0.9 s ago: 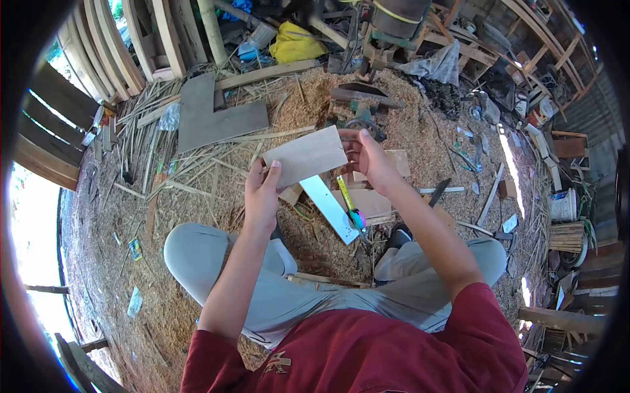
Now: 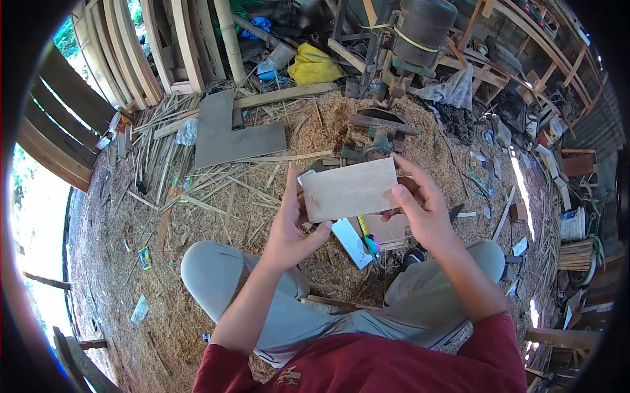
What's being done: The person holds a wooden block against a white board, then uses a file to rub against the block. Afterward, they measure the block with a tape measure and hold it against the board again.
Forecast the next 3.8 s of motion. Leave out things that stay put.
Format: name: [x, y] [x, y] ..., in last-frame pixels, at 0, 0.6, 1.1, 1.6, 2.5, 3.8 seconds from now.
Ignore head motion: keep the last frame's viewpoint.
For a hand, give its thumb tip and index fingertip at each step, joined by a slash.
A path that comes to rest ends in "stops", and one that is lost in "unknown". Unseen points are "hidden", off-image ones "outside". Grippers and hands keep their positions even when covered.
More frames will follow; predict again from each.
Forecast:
pale rectangular wooden block: [349, 191] [347, 182] [352, 180] [354, 198] [352, 208] [342, 207]
left hand: [325, 227]/[302, 169] [340, 213]/[305, 158] [333, 196]/[301, 164] [333, 200]/[311, 184] [333, 216]/[315, 192] [359, 230]/[323, 184]
right hand: [397, 189]/[392, 158] [389, 204]/[384, 156] [394, 195]/[400, 163] [390, 204]/[401, 186] [391, 222]/[379, 195] [374, 217]/[365, 201]

